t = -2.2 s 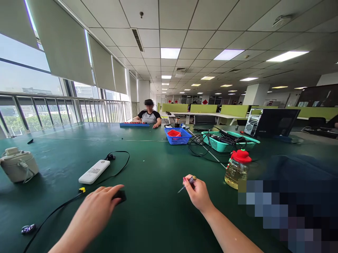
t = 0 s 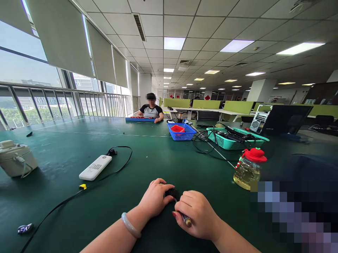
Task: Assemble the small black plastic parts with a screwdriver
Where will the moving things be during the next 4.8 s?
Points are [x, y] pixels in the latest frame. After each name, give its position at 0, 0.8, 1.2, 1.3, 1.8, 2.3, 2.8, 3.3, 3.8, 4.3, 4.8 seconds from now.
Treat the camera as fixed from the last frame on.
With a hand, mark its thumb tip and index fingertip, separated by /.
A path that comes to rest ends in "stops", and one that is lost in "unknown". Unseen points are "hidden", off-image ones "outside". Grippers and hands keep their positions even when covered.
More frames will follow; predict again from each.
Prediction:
small screwdriver: [183, 214] [179, 219] [177, 222] [177, 223] [175, 229] [179, 220] [181, 217] [185, 202] [188, 201] [187, 204] [190, 201]
right hand: [176, 209]/[179, 215] [172, 215]/[177, 220] [169, 219]/[177, 223] [168, 220]/[177, 224] [166, 225]/[175, 226] [171, 213]/[176, 221] [173, 207]/[177, 218] [177, 195]/[182, 209] [180, 194]/[182, 207] [180, 196]/[182, 208] [183, 193]/[183, 205]

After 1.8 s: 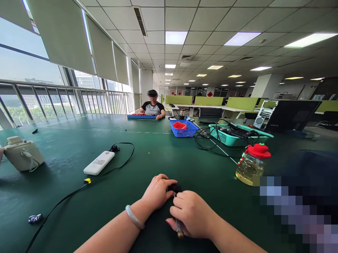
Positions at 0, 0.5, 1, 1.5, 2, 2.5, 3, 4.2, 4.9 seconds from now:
small screwdriver: [178, 221] [182, 213] [184, 209] [188, 196] [190, 195] [190, 198] [192, 194] [193, 185] [191, 195]
black plastic block with metal contacts: [175, 189] [175, 189] [175, 189] [175, 187] [176, 187] [176, 187] [174, 185] [183, 180] [183, 180]
right hand: [169, 217]/[178, 218] [174, 206]/[179, 213] [175, 200]/[180, 210] [180, 189]/[184, 202] [183, 187]/[184, 201] [183, 190]/[184, 202] [186, 187]/[186, 198] [186, 177]/[189, 192] [185, 189]/[187, 201]

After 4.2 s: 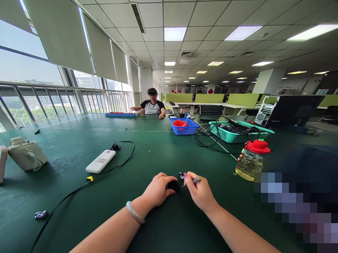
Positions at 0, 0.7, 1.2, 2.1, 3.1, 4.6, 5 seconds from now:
small screwdriver: [192, 181] [190, 190] [193, 186] [186, 192] [191, 182] [199, 179] [202, 176]
black plastic block with metal contacts: [182, 176] [182, 176] [182, 176] [182, 176] [182, 176] [181, 189] [184, 191]
flat black plastic cover: [173, 186] [173, 186] [174, 186] [173, 185] [175, 182] [173, 188] [157, 191]
left hand: [174, 192]/[177, 181] [175, 193]/[177, 180] [175, 193]/[177, 179] [175, 190]/[177, 179] [173, 185]/[179, 176] [177, 191]/[181, 180] [188, 195]/[185, 189]
right hand: [185, 174]/[188, 188] [184, 185]/[186, 196] [188, 185]/[189, 194] [178, 185]/[183, 199] [185, 175]/[184, 185] [196, 166]/[195, 183] [203, 164]/[198, 179]

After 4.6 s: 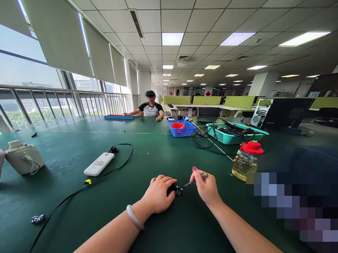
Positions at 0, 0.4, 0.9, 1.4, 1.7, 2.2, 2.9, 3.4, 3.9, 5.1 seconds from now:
black plastic block with metal contacts: [179, 190] [182, 193] [148, 214] [91, 192] [89, 189] [87, 195] stops
flat black plastic cover: [171, 189] [155, 193] [119, 209] [101, 202] [92, 198] [77, 192] [78, 194] hidden hidden hidden
left hand: [175, 193]/[179, 181] [185, 197]/[183, 191] [144, 212]/[152, 210] [96, 191]/[100, 186] [95, 187]/[99, 182] [79, 178]/[83, 176] [88, 178]/[86, 180] [93, 170]/[84, 182] [94, 175]/[88, 181] [94, 177]/[88, 182]

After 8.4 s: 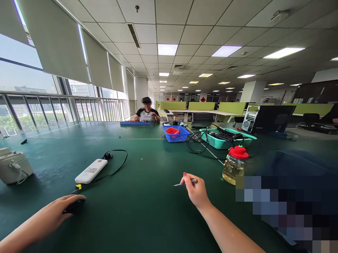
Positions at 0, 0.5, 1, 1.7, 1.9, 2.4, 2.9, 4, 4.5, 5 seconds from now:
small screwdriver: [186, 183] [185, 183] [185, 183] [184, 184] [181, 185] [179, 185] [175, 198] [168, 212] [174, 199] [171, 207]
black plastic block with metal contacts: [75, 206] [73, 206] [72, 205] [96, 191] [149, 187] [164, 188] stops
left hand: [69, 214]/[83, 197] [66, 209]/[82, 198] [63, 210]/[81, 196] [96, 194]/[102, 186] [145, 190]/[149, 181] [166, 194]/[165, 181] [164, 194]/[166, 184] stops
right hand: [184, 174]/[182, 187] [183, 174]/[182, 187] [183, 175]/[181, 187] [182, 176]/[180, 189] [178, 178]/[177, 188] [176, 181]/[175, 190] [168, 194]/[171, 204] [161, 208]/[168, 214] [167, 193]/[174, 205] [163, 202]/[169, 211]

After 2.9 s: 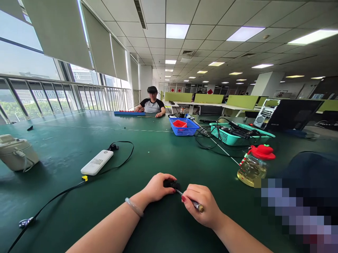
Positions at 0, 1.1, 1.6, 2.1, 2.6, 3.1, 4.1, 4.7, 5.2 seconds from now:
small screwdriver: [190, 201] [182, 214] [189, 201] [185, 209] [185, 210] [185, 208] [195, 186] [198, 180] [197, 182]
right hand: [183, 196]/[185, 206] [174, 209]/[181, 216] [180, 194]/[188, 208] [176, 204]/[183, 213] [176, 203]/[183, 212] [177, 202]/[184, 212] [187, 180]/[190, 192] [196, 172]/[194, 180] [193, 174]/[196, 184]

